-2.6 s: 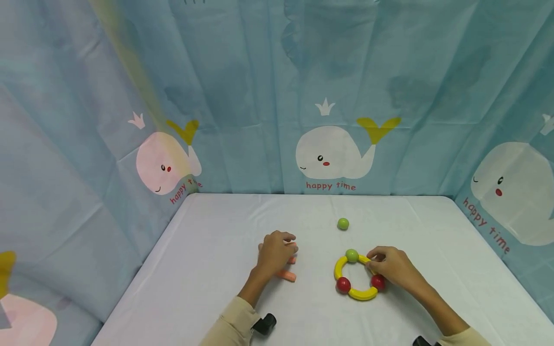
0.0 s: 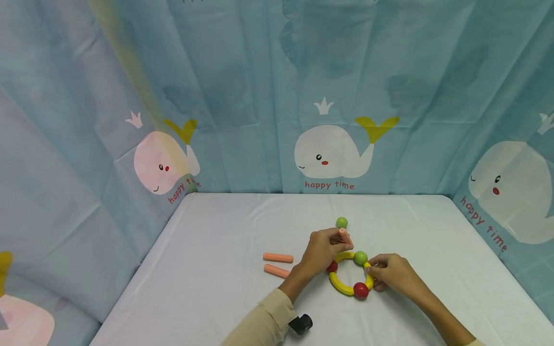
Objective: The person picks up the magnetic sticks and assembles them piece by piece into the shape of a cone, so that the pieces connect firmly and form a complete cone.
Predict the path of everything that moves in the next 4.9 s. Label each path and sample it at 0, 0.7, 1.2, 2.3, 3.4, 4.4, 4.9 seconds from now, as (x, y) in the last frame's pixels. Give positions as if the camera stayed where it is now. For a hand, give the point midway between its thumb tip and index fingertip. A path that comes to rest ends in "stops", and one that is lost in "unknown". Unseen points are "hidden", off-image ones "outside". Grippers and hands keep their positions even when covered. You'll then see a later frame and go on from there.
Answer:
salmon magnetic stick: (346, 239) (360, 246) (360, 247) (362, 246) (373, 252) (373, 256) (373, 256)
salmon magnetic stick: (278, 258) (278, 258) (278, 258) (278, 258) (286, 244) (335, 237) (343, 242)
left hand: (347, 247) (360, 252) (359, 252) (289, 249) (284, 247) (333, 240) (342, 245)
right hand: (363, 272) (363, 272) (363, 273) (358, 261) (367, 267) (367, 273) (366, 272)

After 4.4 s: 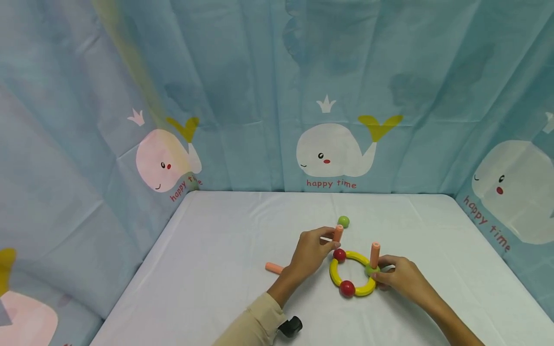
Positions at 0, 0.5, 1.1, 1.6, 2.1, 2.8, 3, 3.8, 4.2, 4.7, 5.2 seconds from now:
salmon magnetic stick: (375, 256) (374, 256) (374, 256) (375, 256) (372, 255) (374, 266) (373, 270) (354, 276) stops
salmon magnetic stick: (337, 236) (345, 241) (343, 242) (344, 242) (344, 243) (355, 242) (359, 243) (364, 251) stops
left hand: (335, 239) (344, 244) (340, 250) (328, 272) (331, 274) (331, 263) (332, 260) (336, 254) (336, 254) (315, 254) (282, 274)
right hand: (369, 272) (368, 272) (368, 271) (370, 260) (353, 256) (362, 265) (364, 269) (362, 282) (362, 283) (359, 274) (358, 267)

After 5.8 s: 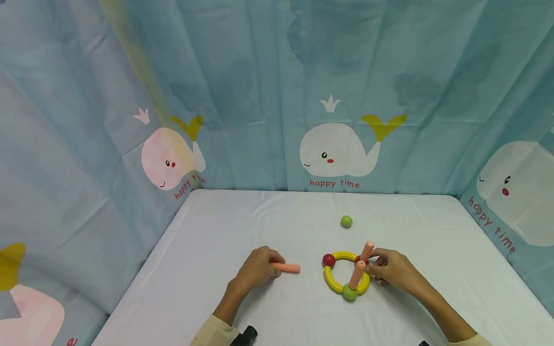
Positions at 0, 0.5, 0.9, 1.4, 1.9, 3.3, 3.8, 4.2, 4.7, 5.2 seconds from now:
salmon magnetic stick: (285, 267) (294, 251) (315, 242) (332, 244) (334, 246) stops
green magnetic ball: (346, 222) (346, 222) (346, 222) (346, 222) (346, 222) (346, 222) (346, 222) (347, 221) (356, 224) (372, 226)
left hand: (277, 271) (289, 259) (313, 250) (330, 250) (332, 253) stops
right hand: (359, 267) (358, 265) (358, 265) (357, 265) (358, 265) (353, 223) (342, 221) (342, 222) (351, 226) (368, 227)

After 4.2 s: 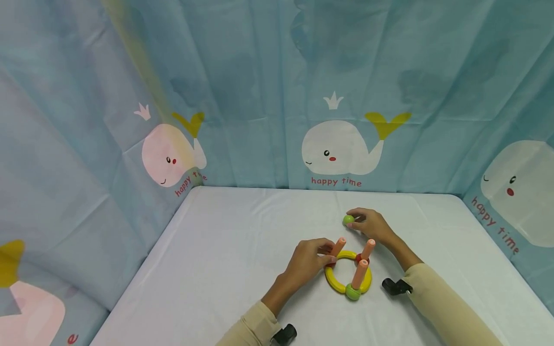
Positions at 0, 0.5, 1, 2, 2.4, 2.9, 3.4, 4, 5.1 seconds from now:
salmon magnetic stick: (359, 274) (359, 274) (359, 274) (359, 274) (359, 274) (359, 274) (359, 274) (358, 274) (357, 261)
salmon magnetic stick: (368, 250) (368, 250) (368, 250) (364, 248) (363, 248) (358, 248) (358, 248) (357, 247) hidden
green magnetic ball: (349, 220) (358, 224) (374, 225) (369, 234) (365, 233) (354, 234) stops
left hand: (333, 256) (333, 256) (332, 255) (337, 249) stops
right hand: (343, 221) (353, 225) (370, 226) (366, 236) (363, 236) (352, 237) (353, 235) (354, 271) (349, 271)

